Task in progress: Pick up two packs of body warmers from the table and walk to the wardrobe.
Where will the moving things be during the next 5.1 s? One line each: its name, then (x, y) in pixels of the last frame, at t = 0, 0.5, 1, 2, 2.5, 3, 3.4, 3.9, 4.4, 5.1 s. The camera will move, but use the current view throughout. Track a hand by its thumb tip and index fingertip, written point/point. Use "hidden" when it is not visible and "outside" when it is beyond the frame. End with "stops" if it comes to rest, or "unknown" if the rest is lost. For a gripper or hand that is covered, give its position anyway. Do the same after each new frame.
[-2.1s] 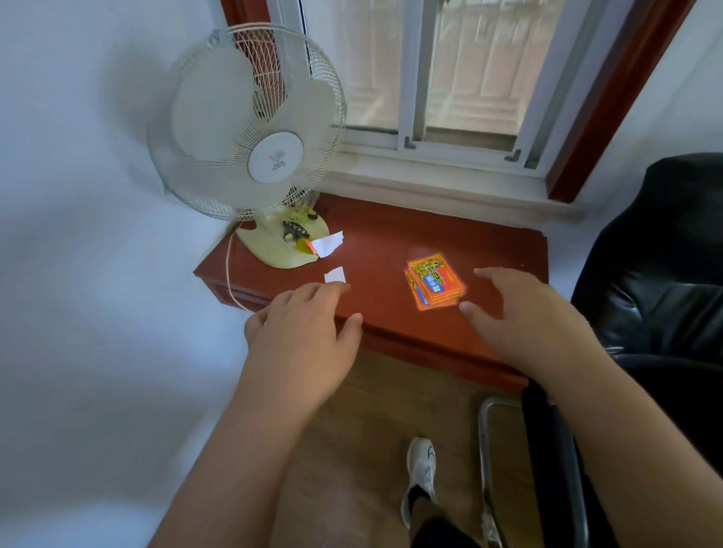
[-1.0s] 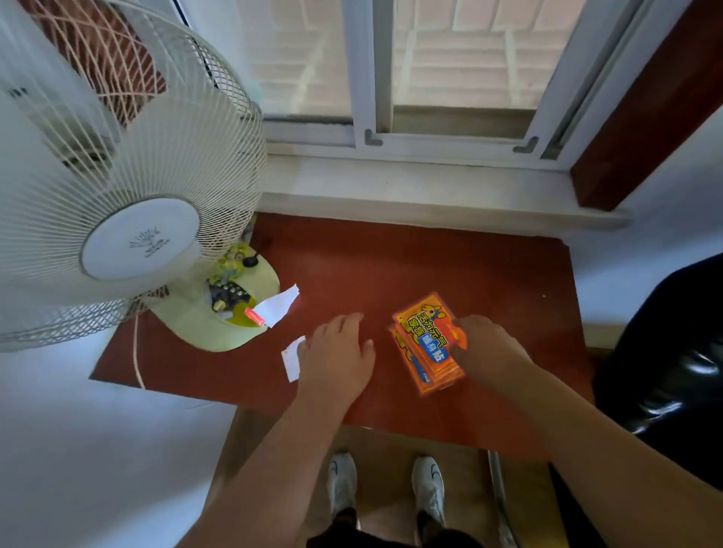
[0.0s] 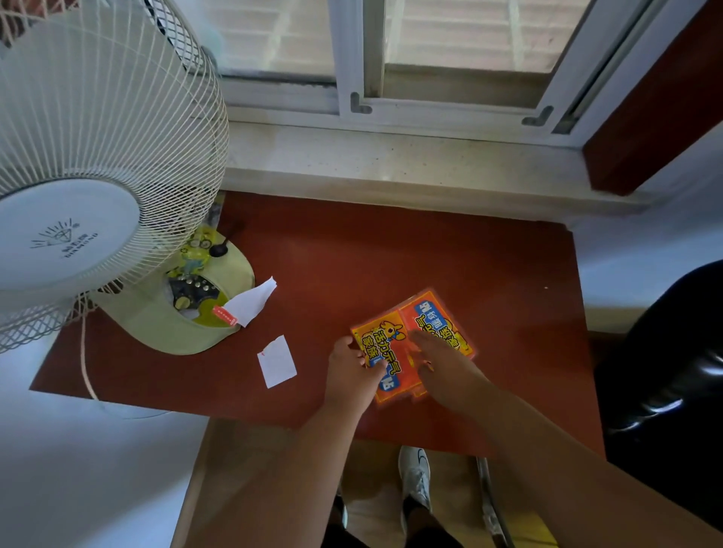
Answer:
orange body warmer pack: (386, 356) (382, 350) (375, 361) (488, 224) (433, 239) outside hidden hidden hidden hidden
orange body warmer pack: (436, 328) (429, 330) (433, 333) outside (667, 361) hidden hidden hidden hidden hidden
left hand: (386, 365)/(359, 343) (355, 352)/(354, 352) (362, 365)/(361, 358) (452, 234)/(473, 165) (378, 234)/(399, 169) outside unknown
right hand: (422, 363)/(409, 333) (429, 357)/(466, 315) (446, 349)/(454, 346) (687, 252)/(710, 221) (680, 359)/outside unknown

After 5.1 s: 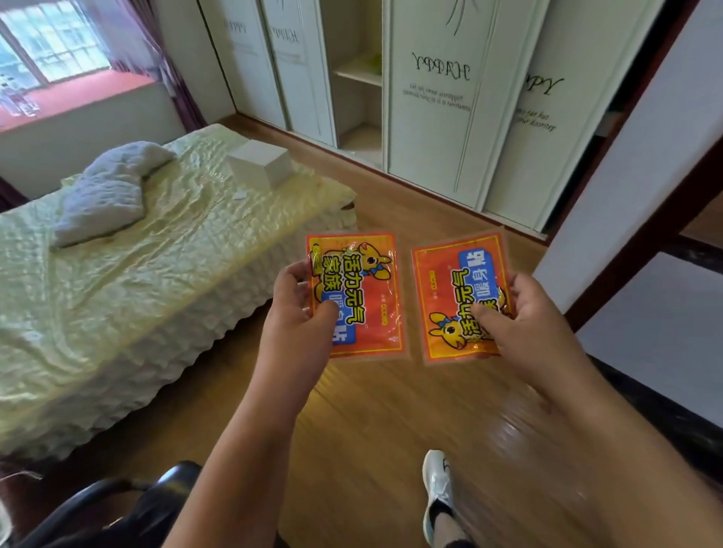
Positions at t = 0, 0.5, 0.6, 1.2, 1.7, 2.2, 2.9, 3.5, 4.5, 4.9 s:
orange body warmer pack: (355, 294) (418, 171) (431, 164) (461, 116) (421, 81) (397, 71) (402, 48) (395, 28) (364, 7) (349, 13)
orange body warmer pack: (463, 297) (490, 171) (500, 161) (527, 118) (473, 88) (441, 72) (434, 52) (428, 29) (384, 12) (369, 19)
left hand: (328, 303)/(321, 264) (395, 183)/(391, 148) (411, 175)/(406, 142) (443, 124)/(446, 96) (408, 85)/(409, 63) (385, 73)/(385, 57) (392, 48)/(389, 35) (386, 30)/(384, 20) (356, 10)/outside (343, 16)/(341, 5)
right hand: (469, 299)/(479, 285) (498, 169)/(505, 151) (507, 157)/(515, 140) (535, 111)/(542, 97) (474, 80)/(482, 71) (445, 64)/(448, 57) (438, 46)/(440, 41) (430, 23)/(432, 17) (387, 7)/(387, 3) (371, 13)/(370, 9)

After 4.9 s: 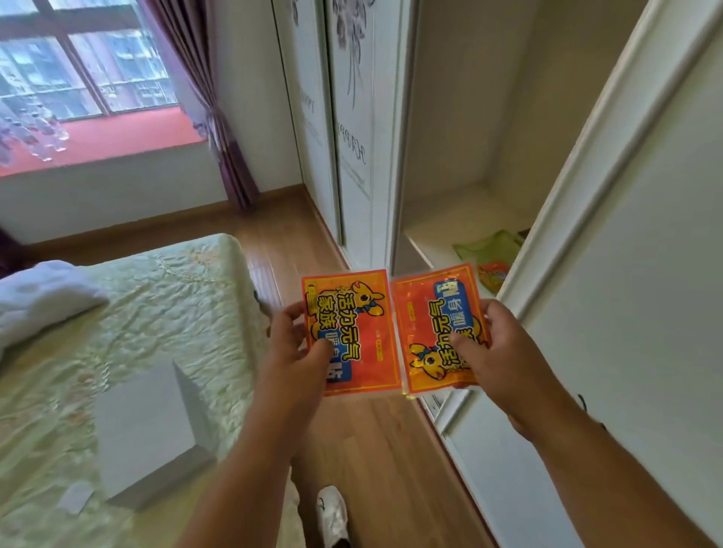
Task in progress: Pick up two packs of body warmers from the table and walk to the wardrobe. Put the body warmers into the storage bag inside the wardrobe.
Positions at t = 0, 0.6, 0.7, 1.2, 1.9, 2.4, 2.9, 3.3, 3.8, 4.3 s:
orange body warmer pack: (351, 332) (370, 211) (377, 199) (411, 146) (462, 152) (461, 176) (466, 200) (469, 222) (478, 247) (495, 238)
orange body warmer pack: (441, 330) (433, 232) (436, 219) (459, 161) (492, 168) (488, 224) (490, 251) (498, 232) (498, 232) hidden
left hand: (323, 334)/(321, 303) (352, 215)/(355, 193) (360, 204)/(363, 183) (395, 149)/(397, 130) (448, 153)/(458, 136) (451, 176)/(460, 165) (455, 200)/(465, 190) (459, 220)/(470, 214) (454, 250)/(462, 249) (455, 246)/(467, 246)
right hand: (450, 328)/(455, 308) (434, 230)/(439, 219) (437, 218)/(441, 206) (458, 162)/(462, 153) (490, 172)/(497, 161) (481, 237)/(495, 230) (472, 268)/(481, 267) (474, 246)/(478, 243) (469, 262)/(483, 261) (476, 260)/(490, 260)

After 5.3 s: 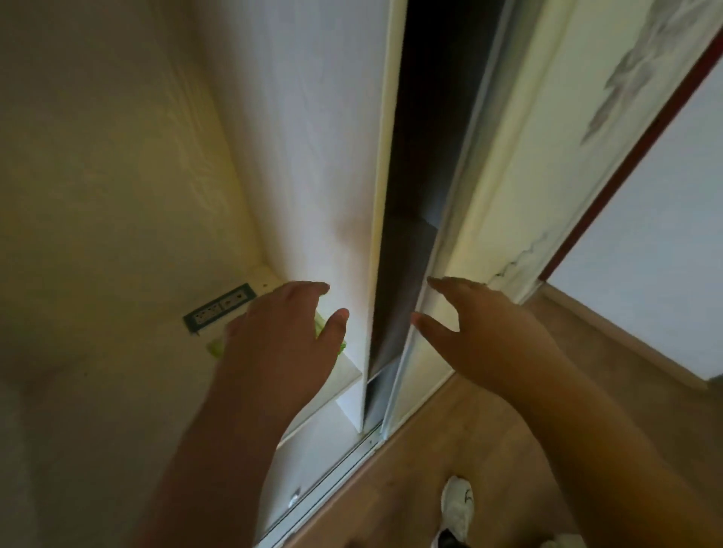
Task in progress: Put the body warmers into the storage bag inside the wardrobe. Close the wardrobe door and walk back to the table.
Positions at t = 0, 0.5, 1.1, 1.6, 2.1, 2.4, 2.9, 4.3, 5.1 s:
left hand: (345, 309)/(329, 285) (645, 316)/(611, 265) outside outside outside outside outside outside outside
right hand: (408, 309)/(426, 268) outside outside outside outside outside outside outside outside

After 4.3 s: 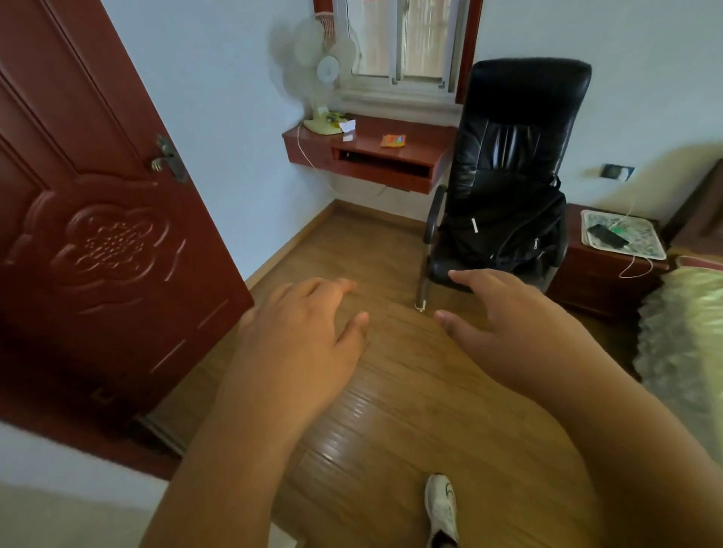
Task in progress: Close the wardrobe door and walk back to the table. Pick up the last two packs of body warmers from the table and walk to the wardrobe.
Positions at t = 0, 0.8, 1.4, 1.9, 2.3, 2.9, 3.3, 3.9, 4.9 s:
left hand: (371, 305)/(361, 269) (379, 162)/(369, 153) (342, 112)/(338, 104) (346, 96)/(343, 91) (360, 76)/(355, 72) (361, 61)/(360, 58) (363, 70)/(364, 68) (375, 104)/(376, 104) (384, 141)/(384, 141)
right hand: (431, 309)/(448, 258) (413, 159)/(417, 140) (368, 115)/(381, 100) (369, 99)/(381, 84) (378, 80)/(387, 69) (381, 62)/(394, 52) (382, 72)/(396, 65) (396, 100)/(402, 99) (393, 143)/(400, 143)

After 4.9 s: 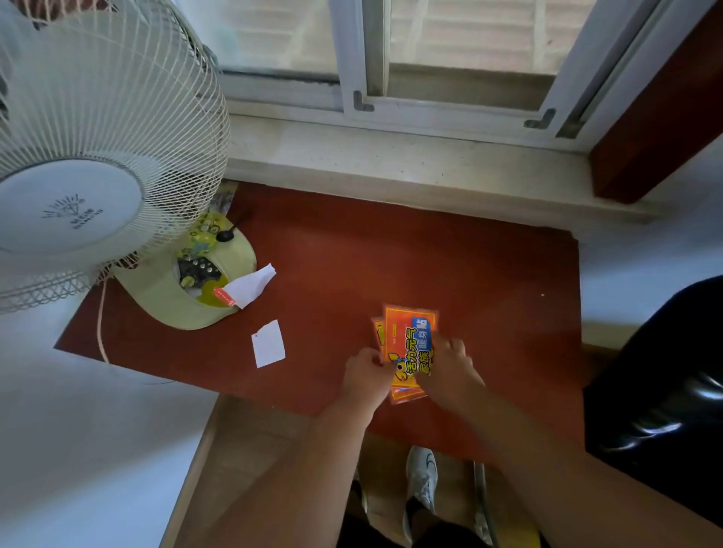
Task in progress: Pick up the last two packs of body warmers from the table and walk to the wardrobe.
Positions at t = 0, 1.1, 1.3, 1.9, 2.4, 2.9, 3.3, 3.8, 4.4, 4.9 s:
orange body warmer pack: (410, 345) (544, 264) (581, 267) (590, 315) outside hidden hidden hidden hidden hidden
orange body warmer pack: (391, 367) (406, 268) (427, 262) (407, 244) outside hidden hidden hidden hidden hidden
left hand: (388, 364)/(388, 366) (382, 270)/(371, 223) (397, 257)/(397, 207) (369, 224)/(395, 190) outside unknown
right hand: (420, 378)/(432, 340) (548, 280)/(550, 249) (586, 279)/(593, 247) (601, 324)/(612, 291) outside unknown

